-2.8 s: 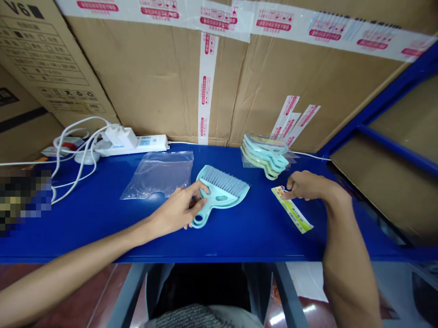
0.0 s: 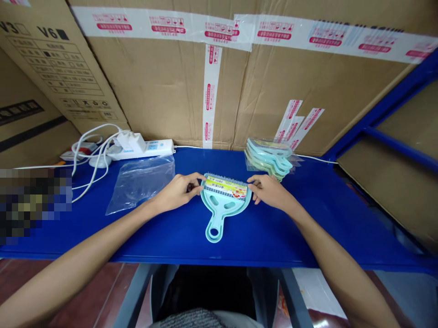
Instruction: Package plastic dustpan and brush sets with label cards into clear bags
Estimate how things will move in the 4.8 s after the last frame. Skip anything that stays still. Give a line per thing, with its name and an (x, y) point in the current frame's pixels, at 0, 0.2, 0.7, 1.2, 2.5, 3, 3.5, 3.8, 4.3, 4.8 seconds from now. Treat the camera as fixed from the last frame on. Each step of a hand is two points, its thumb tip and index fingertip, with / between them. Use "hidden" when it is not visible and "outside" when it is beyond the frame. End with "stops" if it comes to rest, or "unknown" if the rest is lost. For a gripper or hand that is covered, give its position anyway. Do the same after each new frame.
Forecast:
left hand: (204, 187)/(208, 182) (207, 196)/(208, 171) (204, 206)/(210, 165) (204, 206)/(210, 167) (203, 207)/(208, 176) stops
right hand: (250, 186)/(245, 185) (247, 185)/(242, 183) (243, 206)/(238, 181) (242, 206)/(238, 183) (243, 205)/(237, 179) (242, 205)/(237, 178) (243, 205)/(237, 177) (242, 205)/(237, 178) (243, 205)/(239, 181) (246, 190)/(246, 182)

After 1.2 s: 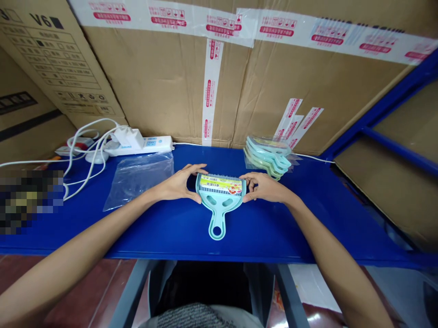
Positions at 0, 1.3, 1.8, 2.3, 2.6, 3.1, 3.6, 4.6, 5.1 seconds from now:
light blue dustpan and brush set: (220, 200) (220, 197) (220, 197) (220, 197) (220, 198) (220, 199) (222, 196) (220, 211) (220, 212)
yellow-green label card: (221, 186) (221, 184) (221, 184) (221, 184) (221, 184) (221, 185) (222, 184) (228, 201) (228, 202)
left hand: (204, 203)/(209, 164) (202, 203)/(207, 173) stops
right hand: (241, 203)/(237, 181) (242, 202)/(236, 176) (241, 202)/(236, 176) (241, 202)/(236, 175) (241, 202)/(236, 176) (242, 202)/(238, 178) (245, 187)/(245, 179) (229, 179)/(227, 176) (220, 188)/(221, 179)

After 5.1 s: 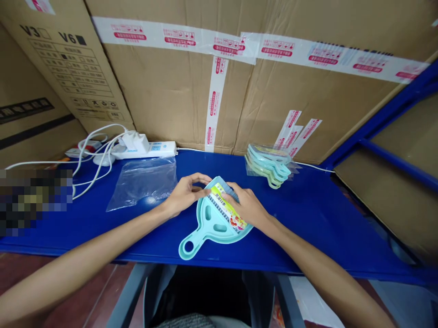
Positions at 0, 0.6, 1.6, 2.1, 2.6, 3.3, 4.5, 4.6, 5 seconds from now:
light blue dustpan and brush set: (220, 218) (248, 177) (211, 216) (215, 223) (229, 184) (223, 181) (220, 179) stops
yellow-green label card: (228, 208) (261, 176) (225, 204) (225, 209) (242, 182) (237, 179) (233, 179) stops
clear plastic bag: (143, 182) (204, 217) (198, 249) (202, 254) (224, 194) (220, 187) (230, 182) stops
left hand: (216, 189)/(213, 182) (207, 198)/(213, 192) (208, 195)/(209, 199) (194, 169)/(200, 174) (210, 185)/(218, 178) (200, 178)/(208, 168) (198, 174)/(206, 168) stops
right hand: (221, 194)/(222, 185) (260, 164)/(263, 159) (214, 189)/(217, 188) (213, 198)/(213, 195) (243, 169)/(248, 161) (247, 161)/(233, 169) (249, 165)/(243, 167) (246, 169)/(243, 169) (240, 182)/(233, 172)

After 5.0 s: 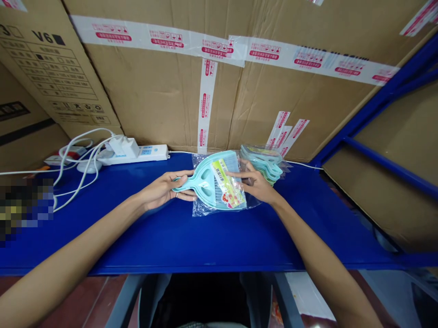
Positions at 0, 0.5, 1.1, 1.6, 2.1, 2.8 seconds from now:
light blue dustpan and brush set: (214, 183) (213, 180) (215, 178) (272, 139) (264, 155) (266, 156)
yellow-green label card: (228, 183) (230, 177) (226, 178) (281, 132) (264, 148) (266, 148)
clear plastic bag: (223, 185) (223, 183) (222, 181) (271, 133) (264, 153) (265, 154)
left hand: (191, 178)/(199, 172) (190, 177)/(199, 171) (191, 176)/(199, 170) (191, 173)/(201, 163) (196, 178)/(205, 173) (198, 181)/(206, 178)
right hand: (234, 184)/(227, 173) (234, 180)/(229, 173) (235, 169)/(242, 156) (282, 124)/(278, 118) (266, 142)/(263, 139) (277, 168)/(273, 165)

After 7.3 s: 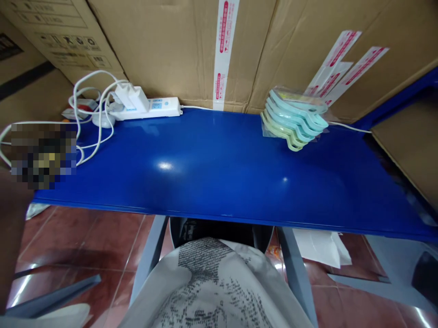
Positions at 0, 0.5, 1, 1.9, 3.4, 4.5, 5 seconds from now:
light blue dustpan and brush set: (296, 108) (296, 108) (296, 110) (300, 111) (266, 109) (252, 129) (254, 130)
yellow-green label card: (298, 97) (298, 97) (298, 100) (303, 99) (263, 97) hidden hidden
clear plastic bag: (296, 105) (296, 105) (296, 107) (299, 108) (259, 103) (246, 126) (247, 126)
stack of bagged light blue dustpan sets: (293, 119) (293, 119) (290, 121) (292, 122) (258, 136) (246, 149) (247, 151)

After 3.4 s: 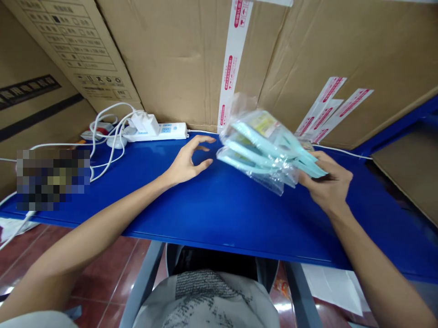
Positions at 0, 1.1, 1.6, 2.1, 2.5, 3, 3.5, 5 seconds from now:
light blue dustpan and brush set: (267, 135) (254, 153) (255, 154) (255, 152) (253, 157) (249, 165) (246, 166) (247, 177)
yellow-green label card: (264, 125) hidden hidden hidden hidden (239, 156) (237, 159) (236, 173)
clear plastic bag: (260, 129) (248, 149) (249, 150) (248, 147) (246, 152) (240, 161) (237, 163) (240, 175)
stack of bagged light blue dustpan sets: (260, 159) (249, 171) (249, 173) (249, 172) (248, 178) (244, 187) (241, 189) (242, 200)
left hand: (213, 160)/(215, 142) (214, 171)/(220, 166) (218, 175)/(222, 164) (216, 171)/(220, 160) (219, 171)/(217, 161) (217, 177)/(217, 162) (221, 184)/(225, 173) (220, 183)/(221, 186)
right hand: (293, 170)/(306, 177) (278, 177)/(279, 175) (282, 178)/(283, 178) (281, 180)/(285, 180) (283, 180)/(284, 180) (281, 184)/(291, 189) (278, 186)/(288, 190) (277, 191)/(292, 195)

